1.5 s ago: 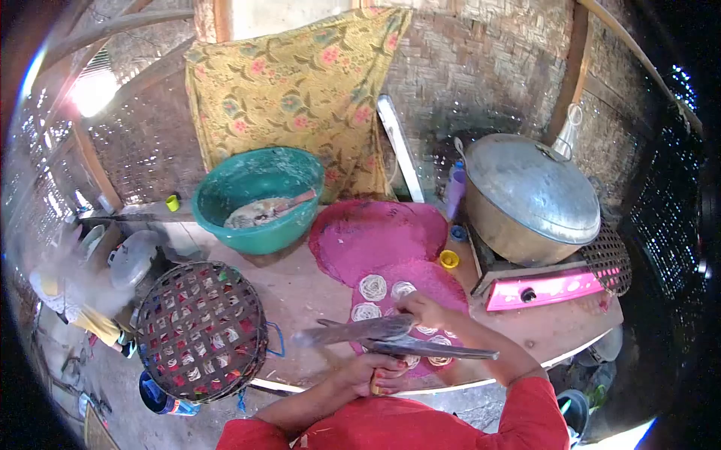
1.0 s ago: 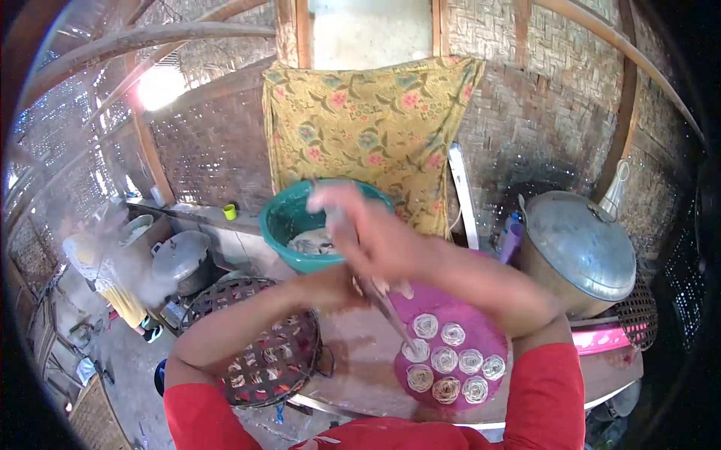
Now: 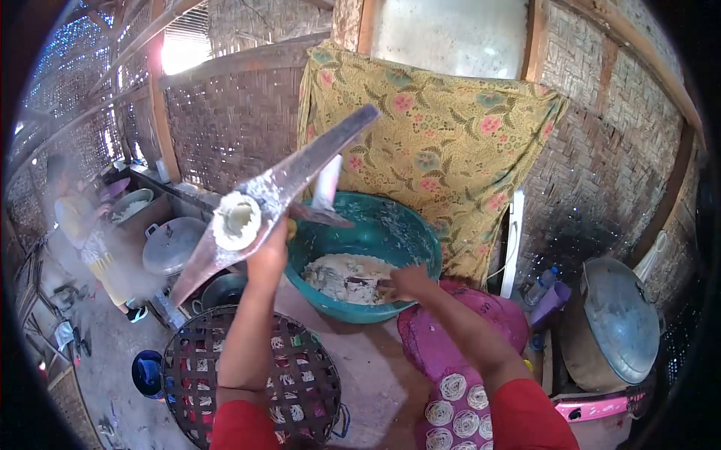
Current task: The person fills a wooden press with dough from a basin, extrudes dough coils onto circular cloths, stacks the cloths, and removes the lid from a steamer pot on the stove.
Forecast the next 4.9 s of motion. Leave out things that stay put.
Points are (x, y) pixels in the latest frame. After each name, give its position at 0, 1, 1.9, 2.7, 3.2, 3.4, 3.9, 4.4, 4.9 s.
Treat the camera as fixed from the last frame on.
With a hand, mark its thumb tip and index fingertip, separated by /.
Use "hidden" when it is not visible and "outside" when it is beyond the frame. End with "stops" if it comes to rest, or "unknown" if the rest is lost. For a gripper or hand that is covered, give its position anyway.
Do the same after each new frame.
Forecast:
wooden press half with brass cylinder: (239, 220) (118, 215) (342, 220) (359, 185) (336, 190) (328, 207) (300, 202) (375, 299) (498, 424)
wooden press half with white plunger: (320, 209) (188, 231) (264, 218) (275, 254) (249, 260) (234, 228) (187, 273) (436, 426) (572, 414)
wooden-handled dough spatula: (372, 282) (337, 277) (399, 233) (385, 200) (365, 229) (372, 233) (391, 259) (417, 286) (417, 286)
left hand: (282, 214)/(279, 205) (109, 203)/(108, 187) (344, 220)/(344, 204) (367, 191)/(360, 180) (346, 192)/(339, 184) (325, 203)/(320, 191) (309, 206)/(301, 182) (393, 309)/(395, 293) (509, 444)/(511, 419)
right hand: (389, 281)/(394, 272) (359, 277)/(358, 277) (432, 235)/(430, 243) (412, 233)/(407, 204) (397, 248)/(393, 222) (406, 250)/(389, 249) (416, 276)/(403, 262) (470, 398)/(414, 433) (558, 445)/(583, 399)

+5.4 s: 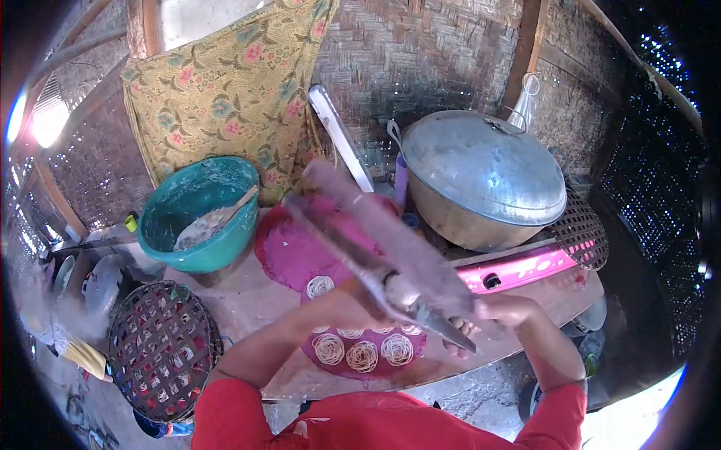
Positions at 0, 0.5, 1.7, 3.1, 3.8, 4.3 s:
wooden press half with brass cylinder: (385, 288) (405, 270) (396, 259) (368, 246) (375, 250) (367, 259)
wooden press half with white plunger: (403, 250) (415, 252) (404, 250) (371, 236) (377, 238) (370, 248)
left hand: (401, 336)/(415, 289) (347, 205)/(361, 211) (347, 202)/(356, 210) (315, 191)/(324, 203) (321, 194)/(324, 206) (315, 208)/(319, 219)
right hand: (477, 299)/(433, 295) (442, 263)/(436, 290) (426, 258)/(437, 288) (390, 241)/(400, 268) (402, 249)/(419, 277) (393, 258)/(401, 274)

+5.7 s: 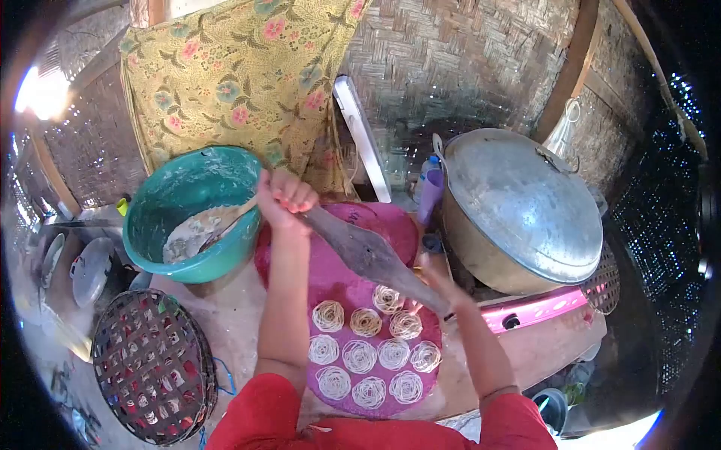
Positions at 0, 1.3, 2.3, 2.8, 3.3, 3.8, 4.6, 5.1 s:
wooden press half with brass cylinder: (365, 268) (107, 279) (78, 223) (152, 198) (163, 197) (149, 167) (131, 157) (147, 160)
wooden press half with white plunger: (368, 254) (290, 237) (104, 188) (148, 173) hidden hidden hidden hidden
wooden-handled dough spatula: (231, 219) (231, 219) (179, 214) (196, 246) (193, 212) (160, 161) (147, 143) (155, 157)
left hand: (262, 168)/(273, 195) (131, 294)/(131, 279) (98, 214)/(86, 202) (162, 189)/(146, 188) (172, 193)/(157, 189) (164, 165)/(154, 150) (145, 150)/(143, 145) (156, 156)/(149, 147)
right hand: (417, 263)/(396, 275) (303, 88)/(311, 81) (187, 207)/(187, 206) (198, 236)/(200, 239) (198, 198)/(201, 197) (164, 167)/(158, 157) (154, 143)/(154, 136) (156, 159)/(154, 152)

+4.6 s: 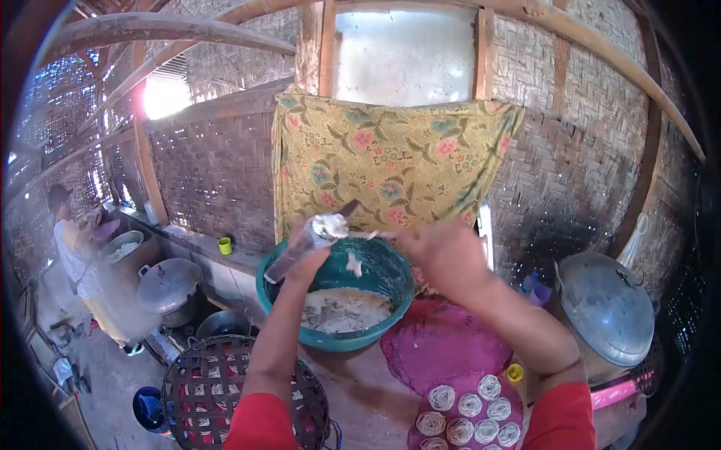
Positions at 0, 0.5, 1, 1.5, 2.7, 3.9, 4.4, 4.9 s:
wooden press half with brass cylinder: (323, 231) (353, 244) (352, 236) (320, 226) (438, 417) (484, 376) stops
wooden press half with white plunger: hidden hidden hidden hidden (539, 407) (492, 360) stops
wooden-handled dough spatula: (374, 235) (368, 247) (377, 243) (365, 258) (377, 307) stops
left hand: (343, 231)/(337, 224) (363, 244)/(358, 233) (363, 247)/(358, 230) (335, 232)/(331, 218) (458, 432)/(461, 410) (471, 319)/(450, 318) (477, 312)/(459, 315) (471, 312)/(456, 315)
right hand: (415, 248)/(412, 242) (398, 257)/(394, 250) (407, 257)/(403, 247) (391, 274)/(388, 261) (525, 429)/(550, 378) (509, 388)/(508, 397) stops

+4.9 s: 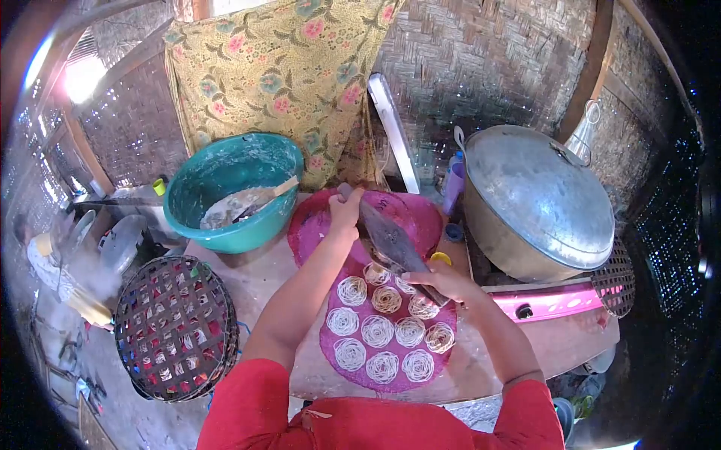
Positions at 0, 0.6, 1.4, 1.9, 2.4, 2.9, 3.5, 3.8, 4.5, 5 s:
wooden press half with brass cylinder: (383, 256) (381, 260) (438, 269) (536, 297) (585, 302) (597, 298) (604, 305) (606, 314) (604, 322) (605, 323)
wooden press half with white plunger: (392, 241) (388, 245) (469, 264) (583, 298) (628, 310) (635, 309) (634, 321) (637, 333) (631, 347) (633, 347)
round pink mesh cloth: (351, 229) (351, 229) (351, 229) (360, 235) (361, 228) (359, 235) (362, 176) (385, 196) (400, 311) (424, 247)
left hand: (359, 189)/(347, 194) (354, 197)/(344, 202) (334, 215)/(323, 202) (322, 239)/(321, 229) (244, 169)/(241, 165) (316, 234)/(303, 222) (331, 151)/(333, 139) (354, 191)/(374, 174) (365, 357)/(379, 347) (379, 226)/(387, 215)
right hand: (406, 279)/(415, 286) (402, 280)/(417, 293) (466, 325)/(458, 313) (545, 363)/(532, 319) (574, 368)/(563, 324) (582, 366)/(572, 323) (587, 370)/(579, 323) (588, 381)/(580, 331) (586, 390)/(579, 338) (585, 395)/(578, 341)

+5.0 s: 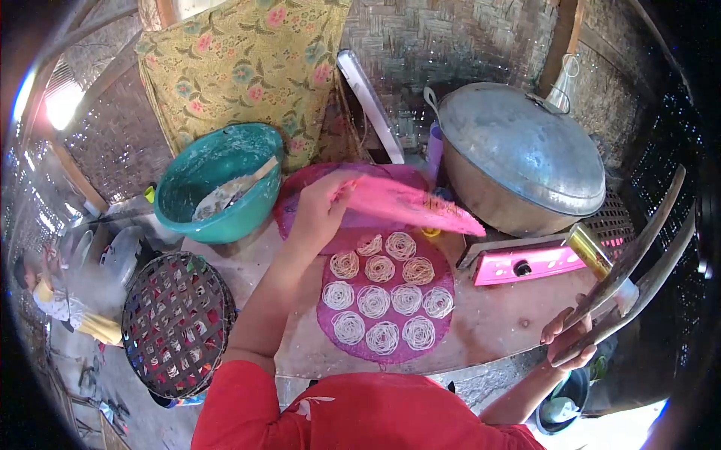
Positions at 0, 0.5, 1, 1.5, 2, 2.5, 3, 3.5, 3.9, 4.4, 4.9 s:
wooden press half with brass cylinder: (606, 269) (594, 271) (597, 273) (596, 266) (586, 253) (585, 256) (590, 258) (563, 255) (308, 326) (247, 356) (259, 352)
wooden press half with white plunger: (640, 294) (629, 293) (633, 295) (630, 286) (621, 272) (623, 274) (625, 278) (610, 266) (313, 310) (245, 342) (258, 339)
round pink mesh cloth: (403, 206) (392, 283) (388, 286) (388, 286) (399, 295) (392, 290) (392, 290) (404, 302) (388, 302) stops
left hand: (351, 186)/(358, 175) (345, 324)/(355, 318) (314, 250)/(319, 233) (335, 243)/(329, 244) (380, 311)/(377, 304) (361, 237)/(362, 232) (361, 230)/(358, 223) (384, 321)/(395, 306) (328, 300)/(328, 282) (253, 344)/(240, 331) (266, 338)/(254, 330)
right hand: (594, 349)/(579, 290) (583, 347)/(569, 294) (587, 347)/(572, 297) (587, 335)/(575, 290) (582, 326)/(564, 280) (581, 329)/(564, 282) (584, 330)/(568, 283) (561, 326)/(544, 276) (398, 288)/(382, 283) (367, 250)/(369, 238) (365, 240)/(363, 237)

